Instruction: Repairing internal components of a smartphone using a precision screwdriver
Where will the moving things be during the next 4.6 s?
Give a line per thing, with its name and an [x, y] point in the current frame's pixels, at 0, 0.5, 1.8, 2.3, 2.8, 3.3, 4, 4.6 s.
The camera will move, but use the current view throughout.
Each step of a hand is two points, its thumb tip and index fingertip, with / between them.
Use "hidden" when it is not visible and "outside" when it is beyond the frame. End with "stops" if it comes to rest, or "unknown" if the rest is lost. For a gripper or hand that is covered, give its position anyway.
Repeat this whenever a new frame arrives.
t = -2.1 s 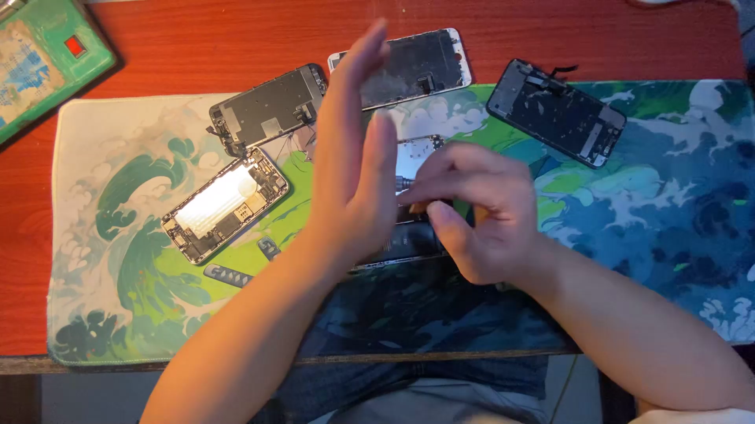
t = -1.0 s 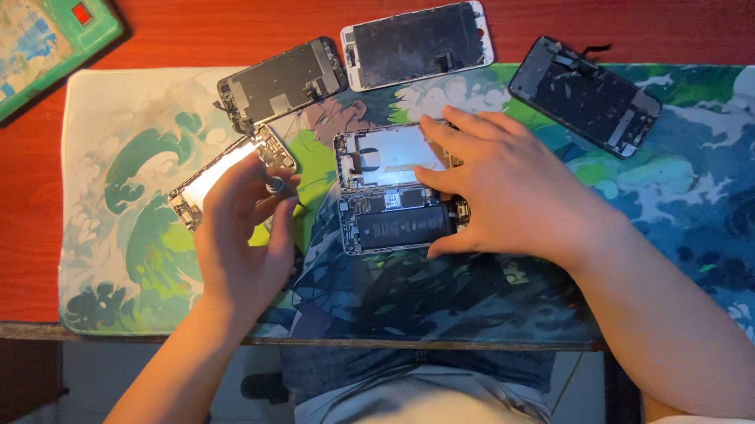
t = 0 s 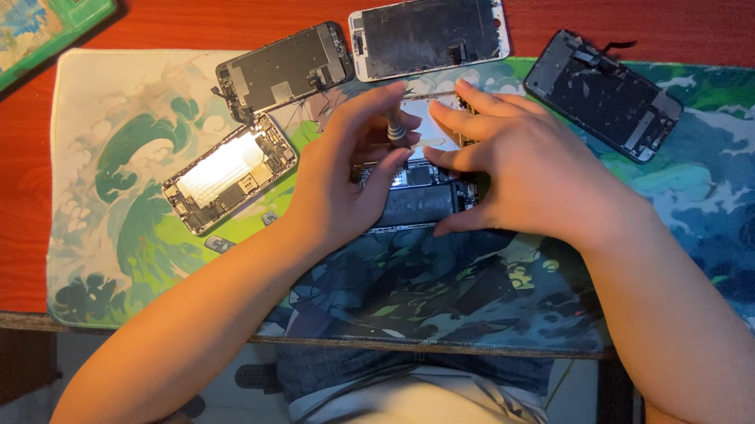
precision screwdriver: [398, 131] hidden [408, 159] [402, 149] [405, 154] [404, 156] [408, 163] [412, 169]
left hand: [403, 151]/[397, 97] [378, 196]/[415, 137] [410, 175]/[419, 134] [403, 171]/[403, 113] [386, 192]/[419, 128] [404, 177]/[409, 120] [419, 182]/[433, 149] [417, 175]/[424, 137]

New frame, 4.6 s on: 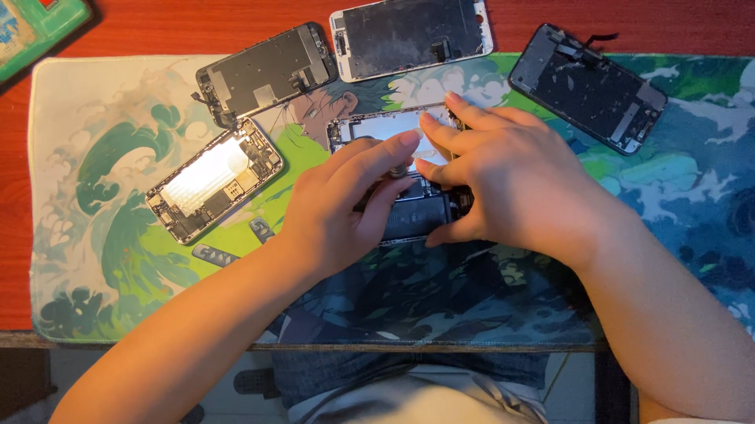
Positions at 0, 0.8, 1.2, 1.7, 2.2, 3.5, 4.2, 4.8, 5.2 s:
precision screwdriver: [399, 170] [394, 168] [391, 160] [387, 158] [386, 156] [399, 162] [380, 131] [388, 139] [379, 132]
left hand: [404, 175]/[409, 137] [403, 177]/[403, 137] [400, 174]/[394, 128] [394, 172]/[388, 123] [397, 173]/[387, 120] [398, 177]/[401, 131] [388, 155]/[372, 87] [394, 166]/[388, 103] [398, 162]/[375, 96]

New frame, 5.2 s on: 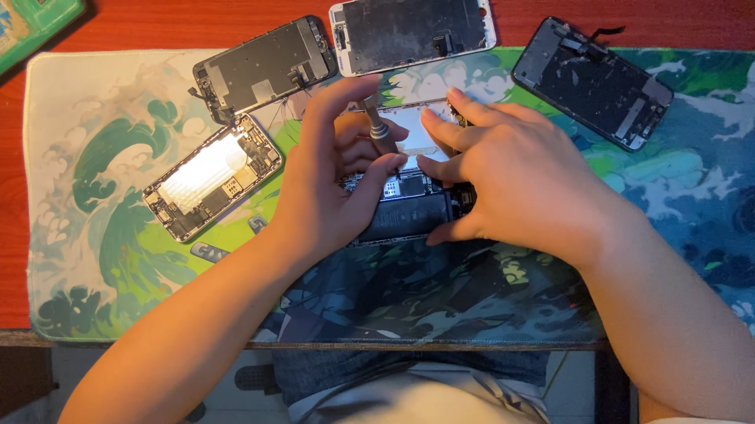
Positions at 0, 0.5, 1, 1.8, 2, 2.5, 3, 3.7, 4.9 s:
precision screwdriver: [379, 130] [380, 129] [380, 129] [375, 128] [372, 125] [353, 132] [399, 123] [435, 154] hidden
left hand: [398, 160]/[374, 93] [397, 159]/[373, 90] [398, 157]/[377, 94] [395, 158]/[371, 91] [392, 156]/[363, 87] [385, 156]/[322, 105] [411, 151]/[393, 80] [436, 174]/[443, 119] [391, 221]/[460, 209]
right hand: [434, 241]/[428, 176] [434, 244]/[430, 178] [434, 244]/[428, 176] [435, 244]/[428, 176] [434, 246]/[427, 172] [429, 169]/[429, 166] [470, 150]/[468, 141] [451, 187]/[463, 180] [455, 181]/[469, 182]

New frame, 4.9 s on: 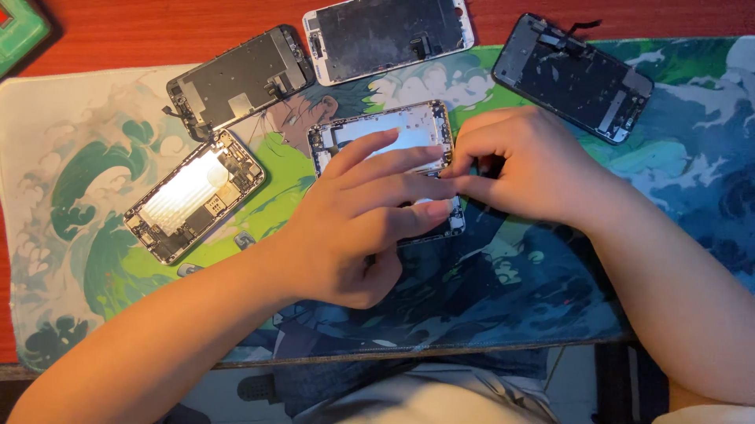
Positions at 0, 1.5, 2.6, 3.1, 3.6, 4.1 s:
precision screwdriver: hidden [400, 153] [417, 156] [415, 152] hidden hidden
left hand: [376, 229]/[443, 214] [409, 178]/[389, 119] [419, 180]/[421, 120] [416, 176]/[419, 118] [404, 195]/[453, 174] [381, 208]/[456, 167]
right hand: [440, 183]/[454, 182] [441, 197]/[428, 183] [441, 187]/[457, 183] [441, 189]/[451, 182] [441, 180]/[472, 180] [440, 179]/[473, 180]

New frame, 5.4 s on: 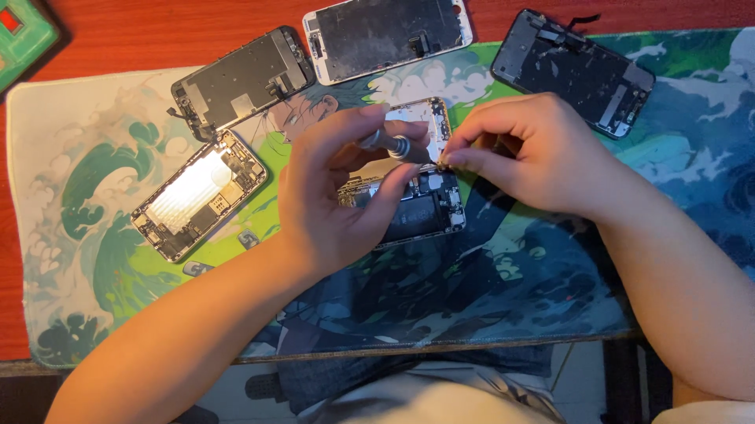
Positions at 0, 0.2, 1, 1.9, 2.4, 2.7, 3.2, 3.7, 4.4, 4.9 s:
precision screwdriver: [399, 146] [406, 149] [448, 165] [451, 171] [449, 166] [447, 162] [445, 157] stops
left hand: [410, 171]/[377, 121] [419, 174]/[387, 118] [446, 186]/[452, 134] [446, 188]/[461, 141] [432, 201]/[502, 189] [455, 195]/[486, 164] [447, 179]/[451, 124] stops
right hand: [447, 163]/[446, 156] [445, 163]/[440, 161] [452, 172]/[465, 171] [460, 169]/[468, 169] [465, 170]/[469, 172] [451, 163]/[475, 170] [453, 172]/[464, 166] stops

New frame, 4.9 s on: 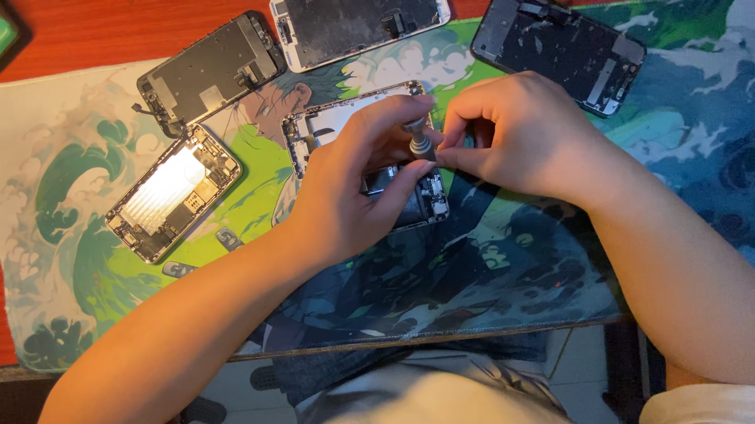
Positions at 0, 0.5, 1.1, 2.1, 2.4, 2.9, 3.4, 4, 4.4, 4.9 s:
precision screwdriver: [420, 143] [419, 144] [405, 135] [393, 134] [430, 166] [434, 166] [436, 172] hidden hidden hidden
left hand: [426, 166]/[421, 106] [424, 167]/[422, 107] [412, 159]/[394, 96] [405, 158]/[379, 96] [432, 187]/[433, 135] [433, 188]/[440, 137] [435, 191]/[445, 147] [403, 212]/[480, 182] [445, 206]/[479, 182] [439, 202]/[476, 182]
right hand: [436, 159]/[446, 153] [434, 158]/[448, 154] [432, 156]/[437, 152] [443, 137]/[440, 139] [443, 160]/[451, 155] [447, 159]/[460, 154] [452, 160]/[456, 157] [454, 163]/[457, 161] [445, 163]/[457, 160] [446, 159]/[454, 165]

